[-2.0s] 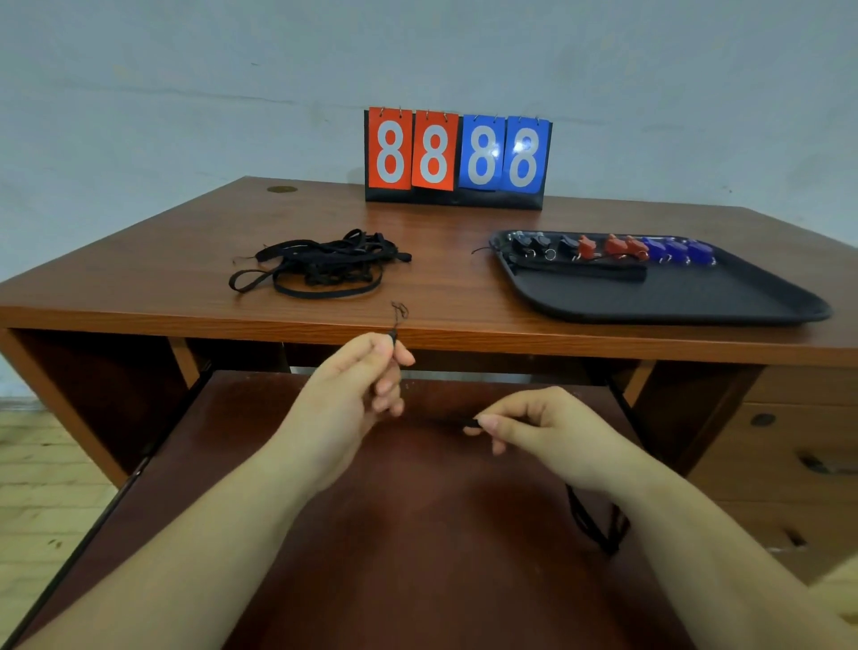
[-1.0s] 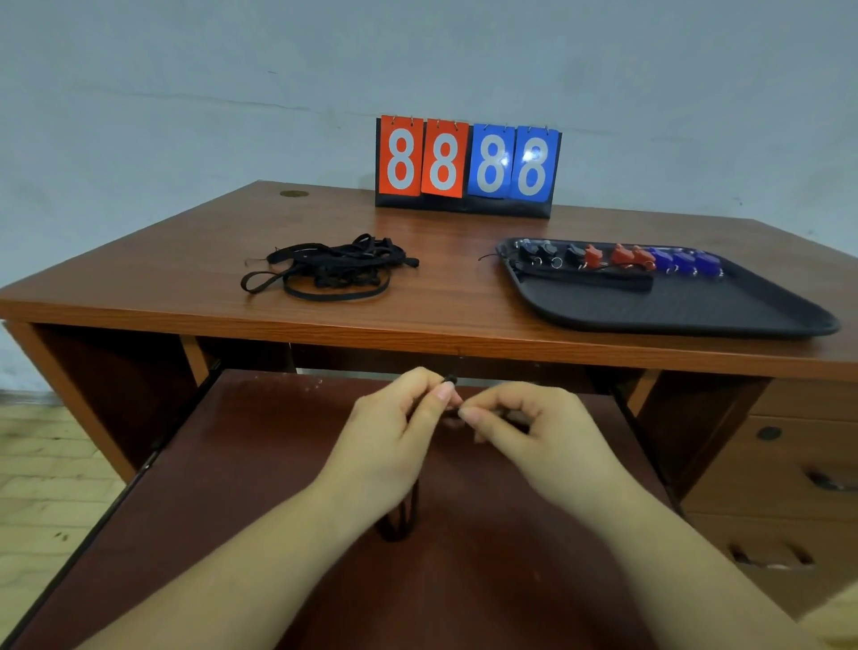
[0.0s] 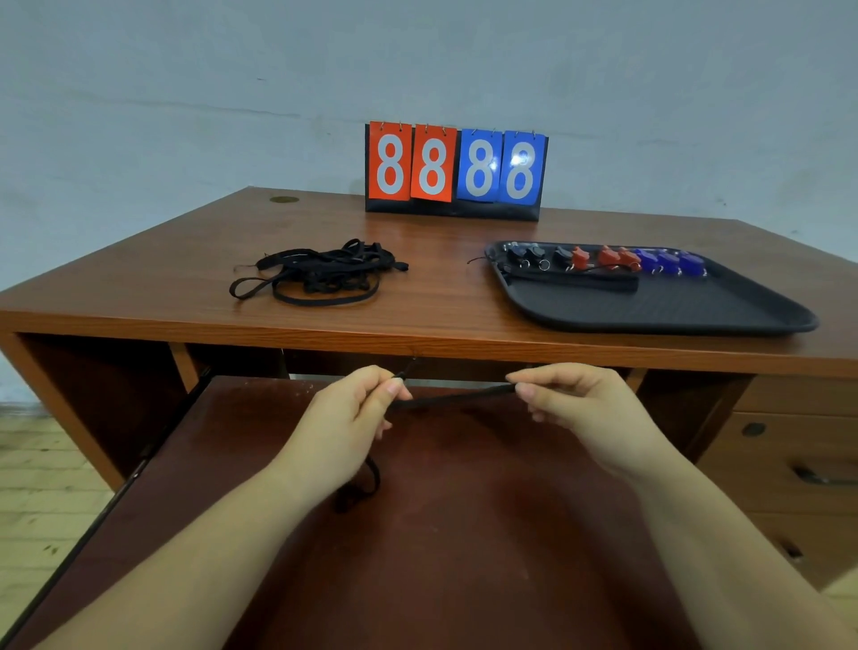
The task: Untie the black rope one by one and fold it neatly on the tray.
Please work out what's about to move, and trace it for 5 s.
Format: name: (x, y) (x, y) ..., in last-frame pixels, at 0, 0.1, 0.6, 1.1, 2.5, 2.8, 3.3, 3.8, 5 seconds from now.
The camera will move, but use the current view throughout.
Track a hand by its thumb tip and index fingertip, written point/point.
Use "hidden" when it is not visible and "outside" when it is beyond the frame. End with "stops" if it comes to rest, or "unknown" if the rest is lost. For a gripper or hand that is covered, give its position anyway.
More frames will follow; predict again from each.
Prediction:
black rope: (440, 398) (444, 405) (462, 468) (467, 493) (470, 406) (445, 384) (451, 375) (552, 255) (604, 242)
left hand: (394, 378)/(412, 396) (406, 391)/(419, 413) (439, 405)/(461, 407) (452, 416)/(455, 409) (417, 385)/(421, 385) (370, 366)/(376, 364) (363, 362)/(365, 359) (419, 295)/(420, 287) (508, 265)/(485, 254)
right hand: (515, 390)/(507, 378) (522, 381)/(513, 364) (521, 376)/(524, 342) (465, 411)/(458, 379) (461, 418)/(456, 402) (515, 406)/(510, 391) (541, 390)/(531, 372) (615, 297)/(612, 279) (637, 290)/(639, 266)

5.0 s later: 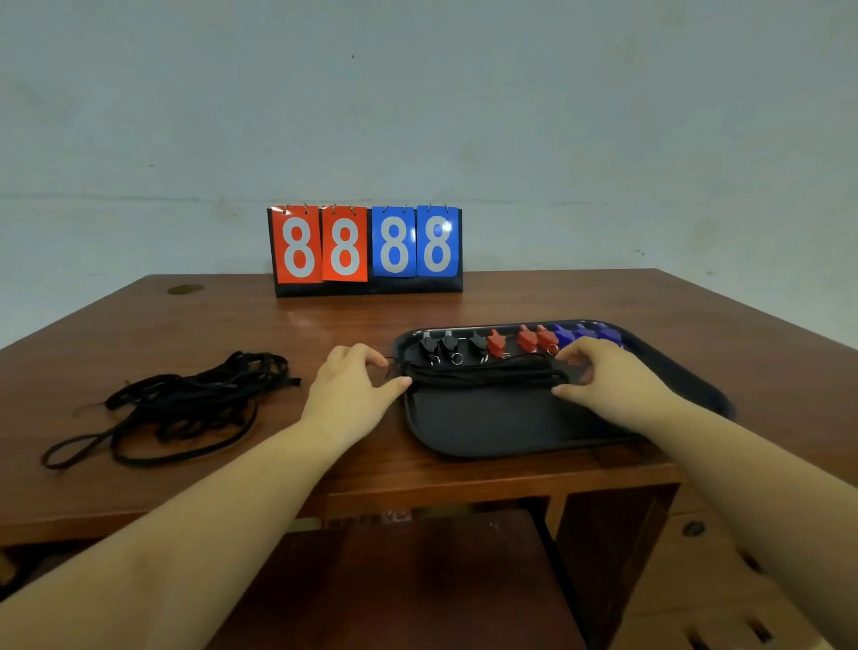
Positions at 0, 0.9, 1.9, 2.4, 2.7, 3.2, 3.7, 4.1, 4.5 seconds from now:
black rope: hidden (216, 443) (307, 335) (362, 377) (362, 389) (346, 377) (374, 376) (382, 375) (413, 333)
tangled bundle of black ropes: (188, 401) (188, 398) (235, 403) (238, 389) (223, 389) (235, 404) (221, 395) (176, 398) (176, 398)
left hand: (408, 375)/(385, 361) (208, 444)/(212, 427) (281, 346)/(271, 291) (319, 379)/(323, 396) (329, 377)/(335, 390) (297, 385)/(314, 389) (268, 396)/(283, 391) (312, 388)/(321, 326) (380, 374)/(378, 399)
right hand: (551, 389)/(551, 358) (221, 438)/(229, 428) (332, 321)/(330, 309) (466, 344)/(451, 342) (381, 371)/(378, 344) (382, 360)/(385, 389) (469, 349)/(463, 374) (435, 324)/(425, 352) (445, 299)/(438, 341)

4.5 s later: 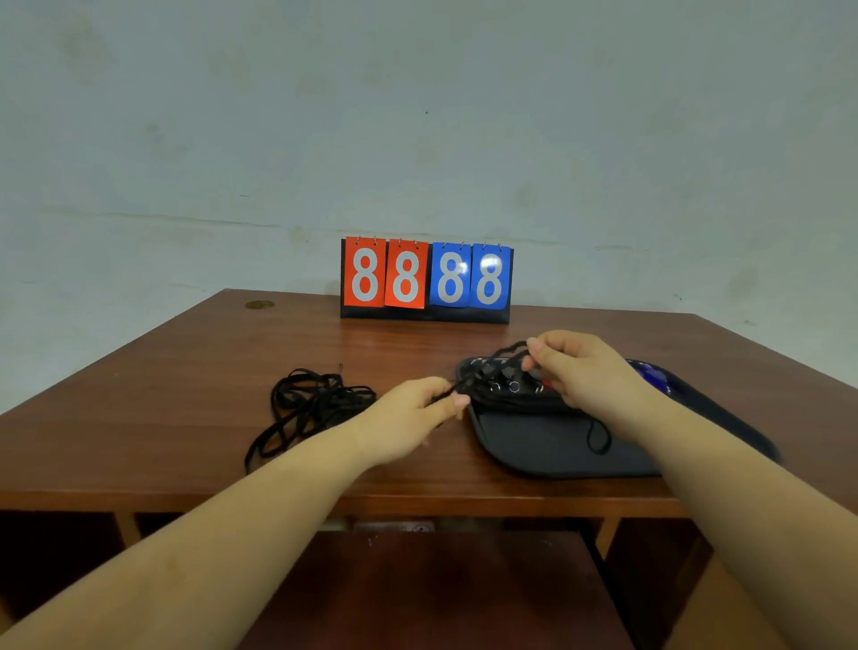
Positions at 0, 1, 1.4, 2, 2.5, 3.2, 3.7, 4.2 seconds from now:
black rope: (499, 362) (486, 432) (545, 429) (495, 437) (410, 551) outside outside outside
left hand: (469, 394)/(465, 416) (424, 392)/(414, 424) (370, 383)/(359, 419) (416, 389)/(418, 428) (279, 486)/(281, 533) (431, 640)/(436, 585) (423, 642)/(428, 620) (413, 599)/(419, 587)
right hand: (528, 335)/(521, 370) (451, 392)/(444, 364) (461, 383)/(473, 414) (436, 389)/(441, 434) (449, 567)/(445, 600) (443, 601)/(432, 617) (431, 621)/(442, 635) (457, 589)/(452, 596)

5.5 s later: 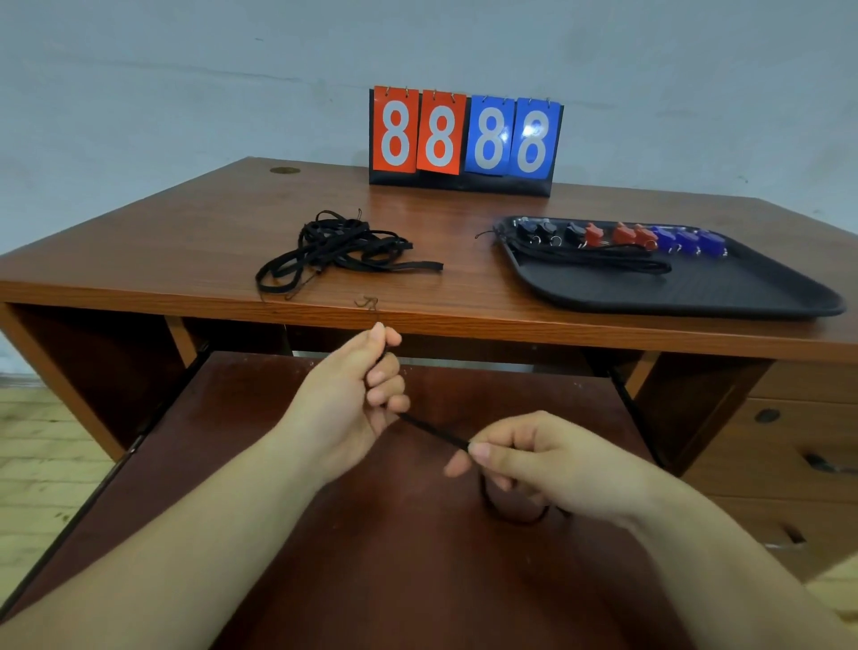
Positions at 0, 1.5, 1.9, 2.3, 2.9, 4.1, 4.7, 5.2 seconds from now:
black rope: (463, 445) (446, 440) (464, 451) (480, 456) (485, 422) (576, 226) (616, 234) (603, 237)
left hand: (381, 325)/(401, 341) (456, 377)/(475, 353) (465, 388)/(464, 375) (479, 397)/(496, 370) (429, 361)/(434, 364) (459, 247)/(462, 244) (537, 248)/(525, 246) (531, 247)/(512, 240)
right hand: (465, 442)/(440, 467) (485, 399)/(466, 378) (482, 395)/(468, 356) (484, 403)/(469, 396) (469, 411)/(463, 397) (655, 260)/(647, 241) (661, 266)/(664, 259) (644, 263)/(649, 254)

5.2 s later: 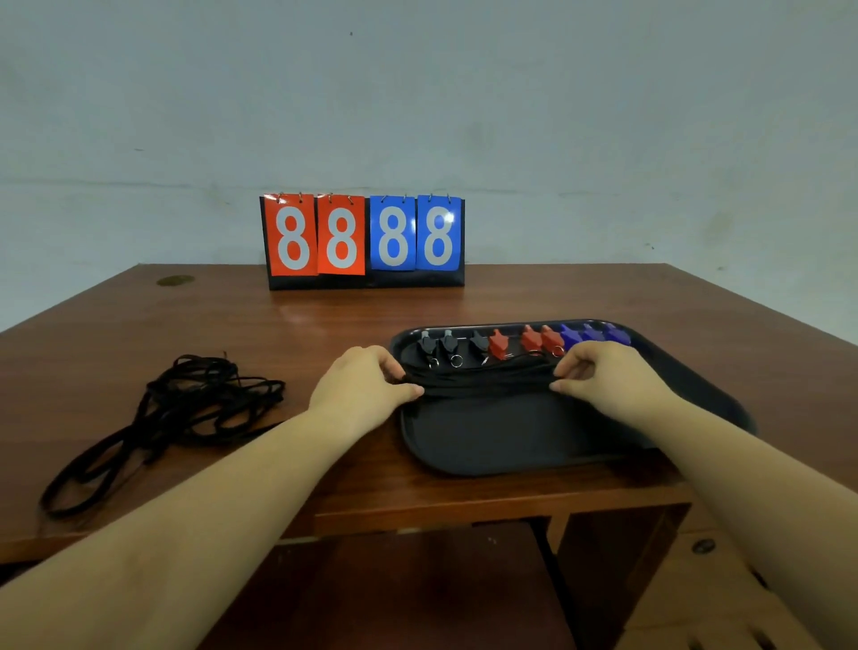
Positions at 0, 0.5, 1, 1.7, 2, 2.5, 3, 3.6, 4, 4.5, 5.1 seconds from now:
black rope: (485, 389) (485, 408) stops
black rope: (259, 434) (259, 434) (242, 442) (336, 429) (351, 444) (338, 429) (364, 412) (459, 445) (486, 435) (417, 471) (284, 603)
tangled bundle of black ropes: (185, 410) (185, 410) (190, 399) (183, 415) (190, 428) (211, 423) (210, 405) (197, 422) (224, 423) (200, 435) (200, 435)
left hand: (423, 383)/(402, 374) (268, 390)/(264, 390) (201, 440)/(219, 422) (264, 432)/(278, 446) (317, 428)/(327, 444) (275, 434)/(283, 458) (274, 423)/(282, 425) (304, 422)/(306, 428) (256, 406)/(253, 436) (277, 437)/(283, 491) (83, 508)/(89, 582)
right hand: (548, 385)/(552, 374) (443, 401)/(449, 384) (267, 437)/(278, 432) (462, 413)/(465, 417) (389, 419)/(387, 372) (386, 410)/(391, 447) (473, 386)/(472, 426) (301, 444)/(302, 444) (374, 406)/(381, 455) (279, 449)/(283, 513) (315, 625)/outside

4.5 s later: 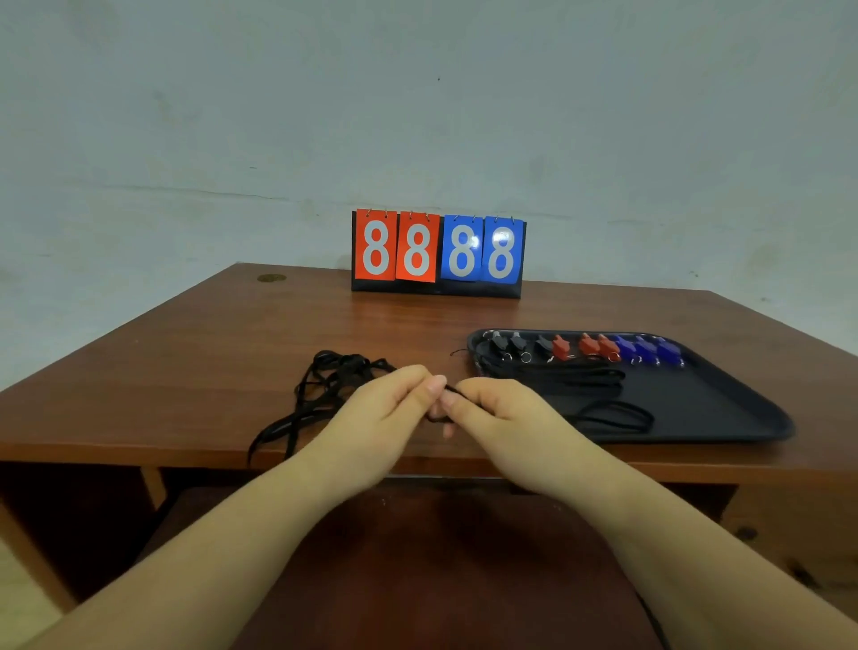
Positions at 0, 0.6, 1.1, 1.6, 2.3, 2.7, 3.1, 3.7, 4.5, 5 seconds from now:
black rope: (536, 413) (421, 512) (452, 585) (461, 615) (438, 603) outside outside (450, 613) (439, 575) (448, 565)
left hand: (442, 378)/(438, 420) (295, 421)/(298, 473) (375, 495)/(385, 470) (444, 564)/(463, 555) (426, 537)/(450, 531) (427, 530)/(452, 530) (414, 520)/(439, 524) (368, 472)/(393, 501) (383, 522)/(388, 546) (440, 542)/(442, 581)
right hand: (436, 390)/(440, 434) (442, 530)/(426, 555) (463, 573)/(460, 569) (439, 548)/(434, 592) (437, 551)/(406, 557) (419, 590)/(404, 542) (424, 562)/(422, 597) (434, 562)/(416, 604) (508, 547)/(514, 582) (442, 568)/(439, 585)

